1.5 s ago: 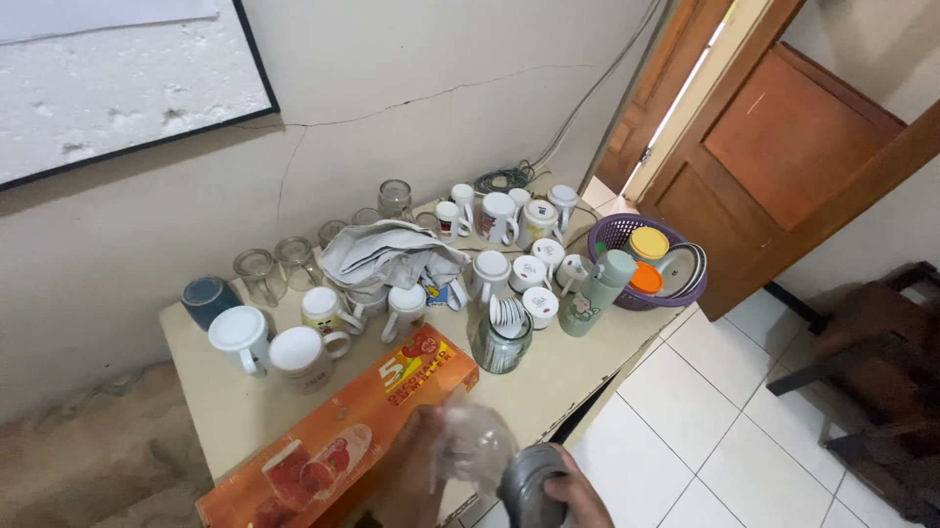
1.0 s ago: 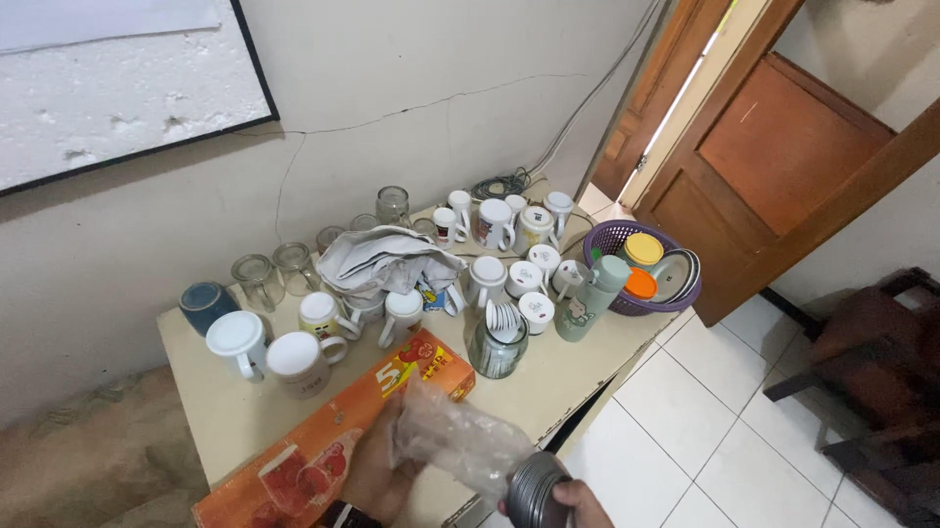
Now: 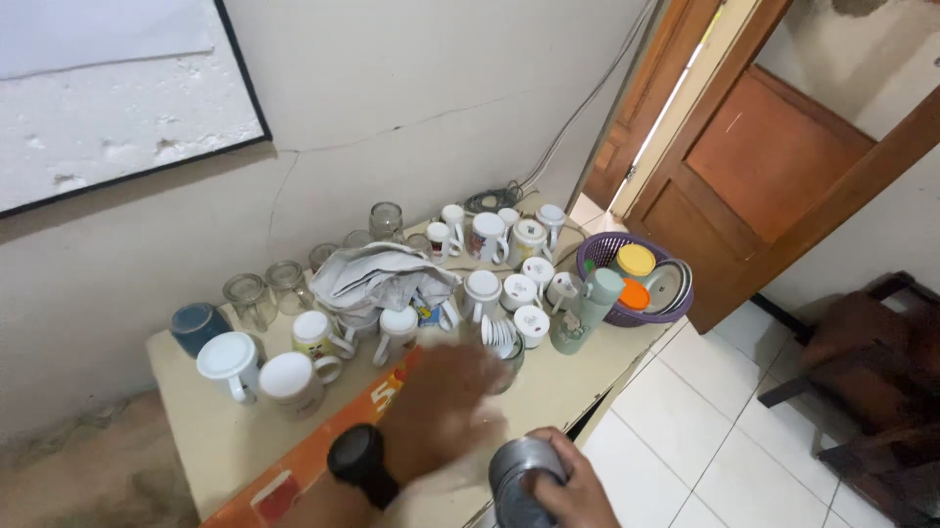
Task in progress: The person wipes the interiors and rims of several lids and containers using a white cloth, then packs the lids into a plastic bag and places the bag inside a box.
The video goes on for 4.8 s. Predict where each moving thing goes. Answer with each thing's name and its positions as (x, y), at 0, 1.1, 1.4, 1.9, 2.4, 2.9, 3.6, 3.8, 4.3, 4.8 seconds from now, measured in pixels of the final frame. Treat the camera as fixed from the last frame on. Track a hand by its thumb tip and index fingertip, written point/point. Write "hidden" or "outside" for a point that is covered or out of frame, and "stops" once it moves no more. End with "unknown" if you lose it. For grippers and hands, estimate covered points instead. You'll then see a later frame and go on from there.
stack of metal lids: (526, 481) (563, 474) (530, 460) (507, 492) (505, 471) (497, 466) (503, 481) (501, 478) (504, 481) (487, 463)
clear plastic bag: (467, 458) (481, 454) (468, 446) (461, 428) (467, 404) (467, 410) (500, 439) (494, 436) (488, 451) (487, 454)
left hand: (503, 427)/(503, 372) (443, 475)/(456, 442) (455, 452)/(457, 427) (447, 408)/(443, 395) (465, 467)/(459, 458) (483, 470)/(481, 457) (477, 507)/(474, 481) (475, 504)/(470, 456) (475, 507)/(471, 498) (466, 454)/(464, 451)
right hand: (529, 479)/(523, 444) (574, 443)/(554, 441) (539, 436)/(524, 428) (503, 502)/(501, 452) (501, 459)/(515, 434) (487, 473)/(497, 428) (515, 460)/(521, 458) (522, 463)/(514, 446) (512, 479)/(511, 473) (514, 454)/(507, 469)

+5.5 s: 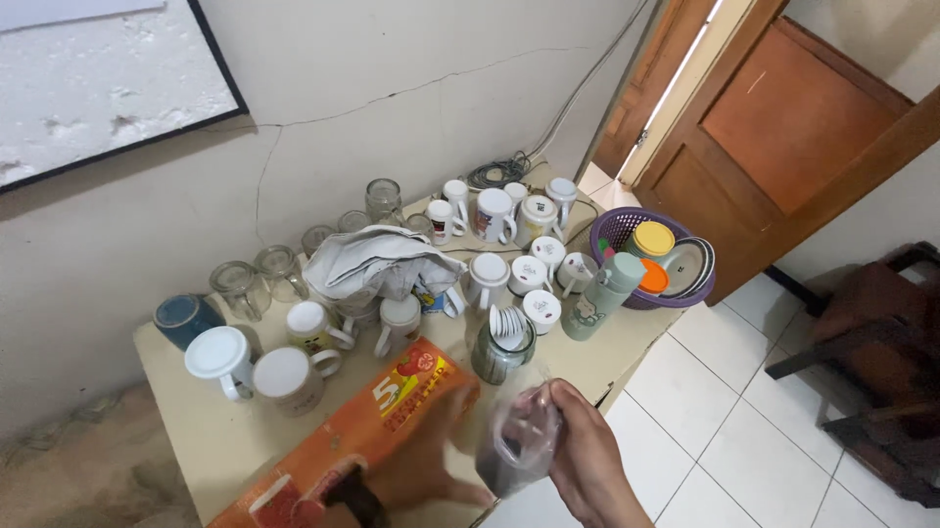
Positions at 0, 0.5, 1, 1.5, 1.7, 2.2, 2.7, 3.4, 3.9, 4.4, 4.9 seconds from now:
stack of metal lids: (510, 461) (476, 464) (499, 466) (495, 463) (461, 463) (391, 407) (359, 428) (366, 419) stops
clear plastic bag: (519, 437) (496, 452) (510, 473) (491, 461) (455, 458) (381, 406) (339, 426) (358, 417) stops
orange tumbler box: (350, 441) (350, 441) (346, 439) (349, 449) (349, 444) (274, 458) (258, 454) (244, 464) stops
blue lid: hidden hidden hidden hidden hidden (337, 456) (337, 456) (333, 450) (343, 456) (346, 433) (324, 438)
left hand: (490, 490)/(477, 382) (498, 493)/(485, 433) (388, 491)/(403, 425) (343, 508)/(352, 439) (346, 506)/(349, 428) (255, 410)/(281, 406) (220, 394)/(225, 389) (285, 492)/(289, 468) (313, 525)/(320, 470) (320, 520)/(328, 455) (331, 455)/(328, 413)
right hand: (562, 389)/(538, 400) (493, 450)/(530, 391) (511, 475)/(516, 459) (511, 454)/(502, 441) (486, 452)/(474, 437) (417, 411)/(421, 387) (374, 446)/(380, 382) (346, 475)/(340, 425) (354, 478)/(357, 427) (362, 443)/(351, 402) (349, 434)/(342, 409)

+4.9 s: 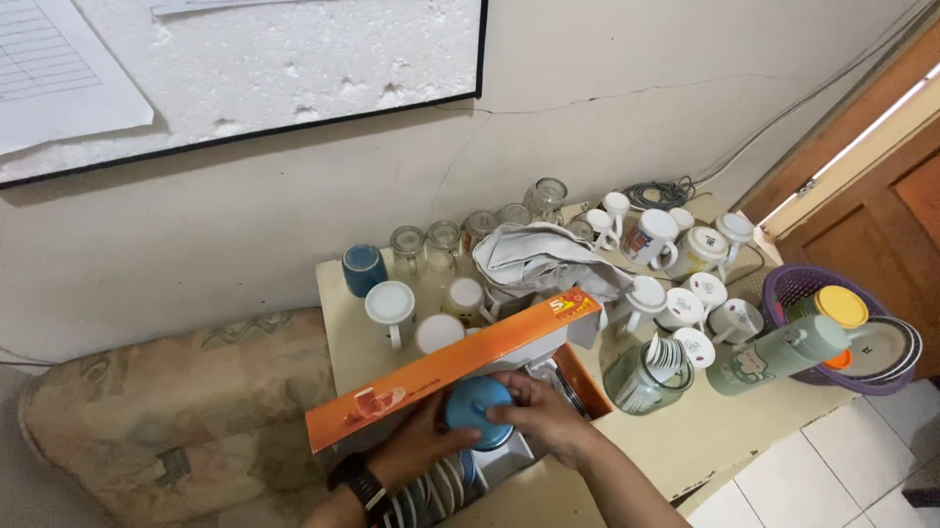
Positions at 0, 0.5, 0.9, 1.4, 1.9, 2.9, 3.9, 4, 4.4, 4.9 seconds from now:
orange tumbler box: (458, 411) (458, 411) (458, 411) (458, 411) (458, 411) (458, 411) (448, 401) (455, 400) (451, 393) (444, 397)
blue lid: (479, 412) (492, 417) hidden hidden hidden (511, 456) stops
left hand: (475, 429)/(470, 388) (488, 452)/(473, 398) (510, 493)/(490, 426) (471, 449)/(467, 434) (453, 422)/(453, 396) (482, 492)/(480, 421) (515, 405)/(527, 375) (488, 374)/(494, 322) (528, 426)/(552, 358) (508, 411)/(494, 411)
right hand: (494, 415)/(483, 389) (491, 412)/(509, 398) (488, 427)/(491, 407) (485, 455)/(478, 421) (499, 427)/(494, 388) (570, 425)/(574, 412) (530, 311)/(521, 295) (530, 324)/(525, 288) (570, 419)/(564, 378) (556, 413)/(571, 369)

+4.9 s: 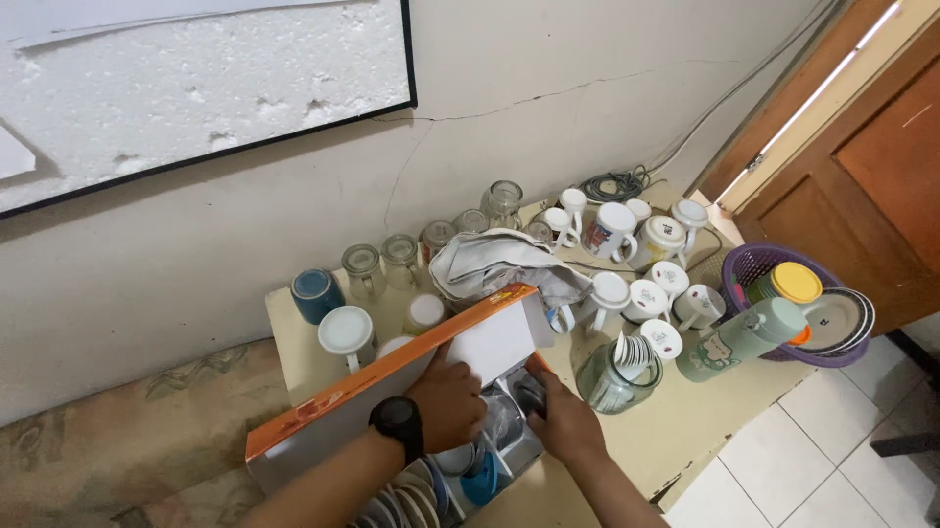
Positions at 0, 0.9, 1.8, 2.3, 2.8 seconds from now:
stack of metal lids: (505, 421) (530, 418) (501, 425) (501, 425) hidden
clear plastic bag: (504, 419) (528, 417) (498, 421) (498, 421) hidden
orange tumbler box: (411, 418) (411, 418) (416, 412) (437, 423) (438, 441)
stack of dark steel lids: (529, 396) (537, 388) (538, 398) (549, 404) hidden
left hand: (479, 423)/(465, 425) (536, 375)/(532, 371) (415, 389)/(413, 372) (289, 476)/(266, 423) outside
right hand: (531, 417)/(543, 370) (527, 442)/(543, 371) (530, 397)/(555, 355) (542, 334)/(521, 294) (549, 429)/(552, 385)

